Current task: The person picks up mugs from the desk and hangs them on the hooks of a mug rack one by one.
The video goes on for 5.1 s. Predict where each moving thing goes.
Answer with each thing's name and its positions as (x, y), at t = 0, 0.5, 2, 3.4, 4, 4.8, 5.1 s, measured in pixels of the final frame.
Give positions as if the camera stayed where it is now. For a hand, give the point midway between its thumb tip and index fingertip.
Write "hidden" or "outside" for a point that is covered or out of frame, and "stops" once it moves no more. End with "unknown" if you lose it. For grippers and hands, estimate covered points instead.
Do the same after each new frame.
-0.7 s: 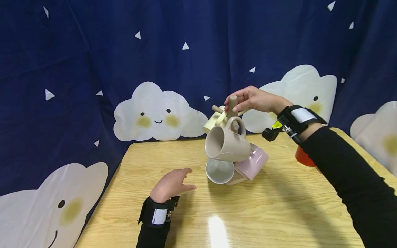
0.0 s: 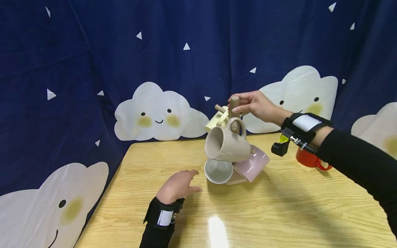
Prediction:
red mug with white inside: (310, 156) (310, 156) (310, 156) (310, 156) (310, 156) (310, 156) (320, 149)
right hand: (231, 107) (233, 105) (232, 107) (231, 102) (246, 100) (330, 151) (327, 159)

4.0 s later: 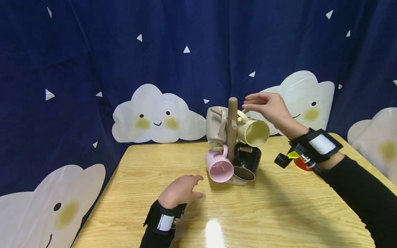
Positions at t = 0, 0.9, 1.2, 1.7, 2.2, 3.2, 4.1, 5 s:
red mug with white inside: (305, 161) (305, 161) (323, 153) (323, 153) (336, 137) (255, 172) (234, 189) (232, 190)
left hand: (205, 187) (200, 184) (201, 185) (201, 184) (200, 184) (207, 181) (212, 171) (236, 180)
right hand: (246, 103) (327, 154) (325, 162) (327, 162) (337, 148) (272, 171) (252, 184) (251, 187)

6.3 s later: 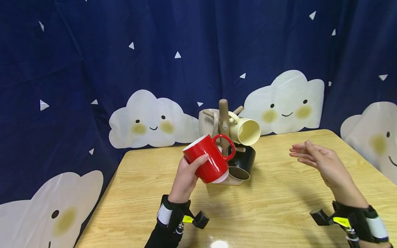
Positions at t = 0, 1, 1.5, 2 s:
red mug with white inside: (206, 159) (215, 143) (217, 144) hidden
left hand: (206, 151) (213, 136) (216, 138) unknown
right hand: (299, 146) (287, 151) (285, 151) unknown

